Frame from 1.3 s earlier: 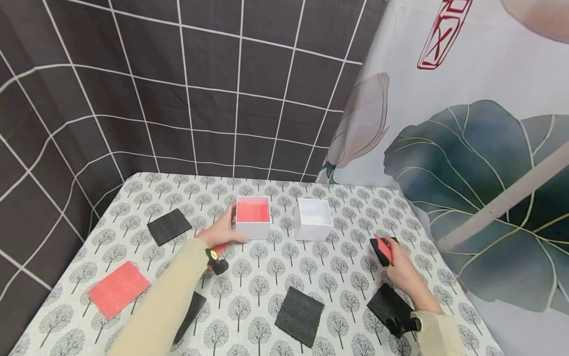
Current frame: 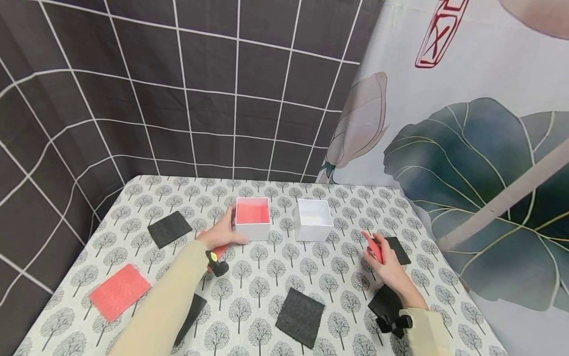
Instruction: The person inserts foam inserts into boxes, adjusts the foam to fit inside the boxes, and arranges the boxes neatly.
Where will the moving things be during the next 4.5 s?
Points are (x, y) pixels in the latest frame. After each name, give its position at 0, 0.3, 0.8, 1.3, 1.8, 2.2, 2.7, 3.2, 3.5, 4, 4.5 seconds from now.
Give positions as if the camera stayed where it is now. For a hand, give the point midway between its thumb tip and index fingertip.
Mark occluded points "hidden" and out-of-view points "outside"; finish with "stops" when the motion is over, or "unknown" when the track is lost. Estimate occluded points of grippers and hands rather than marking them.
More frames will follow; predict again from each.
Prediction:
red foam sheet: (373, 247) (374, 246) (375, 246) (365, 245) (353, 241) (342, 239) (328, 236) (314, 233) (307, 230) (295, 227) (286, 223)
right hand: (375, 244) (375, 242) (372, 240) (363, 241) (350, 237) (339, 236) (326, 233) (312, 231) (304, 227) (290, 224) (281, 220)

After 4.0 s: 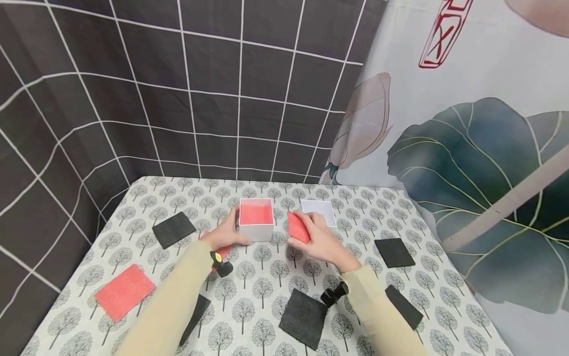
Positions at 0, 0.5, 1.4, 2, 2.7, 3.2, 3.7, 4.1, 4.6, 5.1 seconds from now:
red foam sheet: (299, 227) (290, 224) (272, 218) (259, 213) (253, 210) stops
right hand: (293, 224) (284, 221) (268, 218) (255, 215) (250, 213) (249, 210) (247, 207) (249, 212) (249, 216) (253, 209)

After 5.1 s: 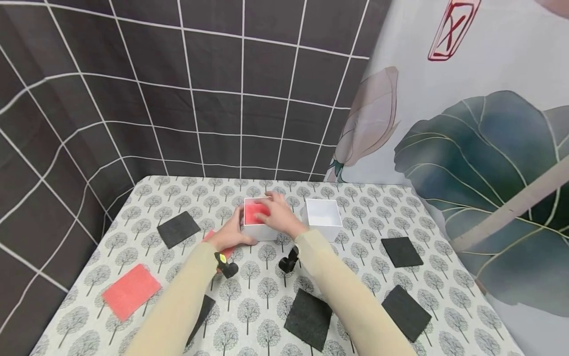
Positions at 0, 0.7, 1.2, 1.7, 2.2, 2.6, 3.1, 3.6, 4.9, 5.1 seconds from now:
black foam sheet: (308, 319) (308, 319) (308, 319) (308, 319) (306, 317) (303, 317) (303, 315) (304, 316) (318, 280) (321, 272)
left hand: (256, 223) (254, 216) (257, 194) (301, 194) (317, 215) (313, 221) stops
right hand: (257, 208) (271, 211) (290, 223) (307, 261) (305, 304) (306, 315) (305, 316) (306, 313) (321, 279) (325, 270)

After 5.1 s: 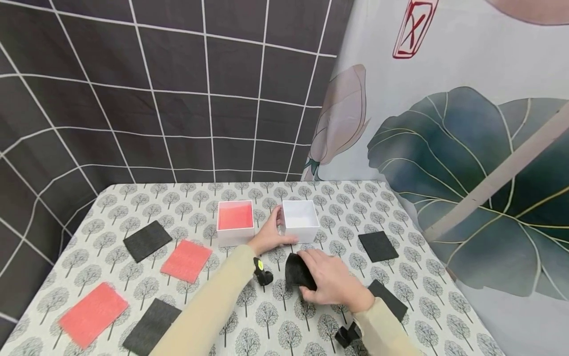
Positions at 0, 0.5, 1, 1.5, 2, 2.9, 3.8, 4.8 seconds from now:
black foam sheet: (300, 273) (306, 246) (304, 224) (300, 212) stops
right hand: (302, 271) (310, 246) (308, 225) (303, 212) (299, 211) (294, 213) (317, 208) (311, 212)

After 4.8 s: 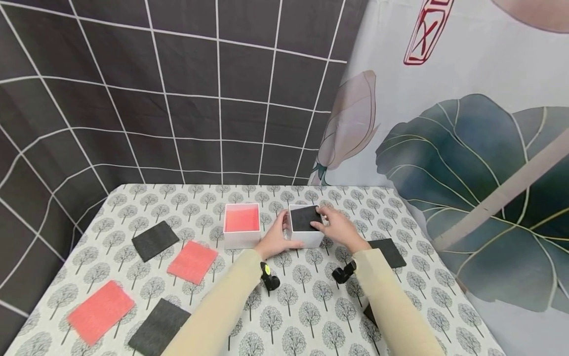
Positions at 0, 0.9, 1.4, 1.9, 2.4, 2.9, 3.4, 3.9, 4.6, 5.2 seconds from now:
black foam sheet: (369, 314) (369, 314) (369, 314) (369, 314) (369, 314) (369, 314) (369, 314) (387, 318) stops
right hand: (318, 217) (318, 216) (325, 218) (336, 226) (348, 242) (366, 259) (381, 285) (387, 306) stops

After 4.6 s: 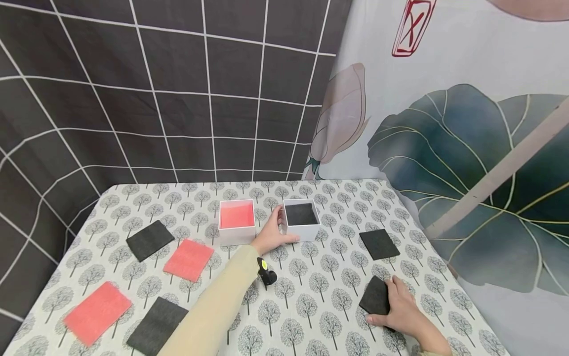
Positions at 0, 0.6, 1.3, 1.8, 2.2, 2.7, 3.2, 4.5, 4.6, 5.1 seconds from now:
black foam sheet: (376, 298) (378, 297) (379, 295) (386, 282) (380, 277) (367, 268) (356, 259) (334, 228) (332, 227) (322, 215)
right hand: (381, 301) (382, 298) (383, 298) (390, 282) (384, 277) (372, 268) (362, 259) (335, 229) (333, 227) (323, 216)

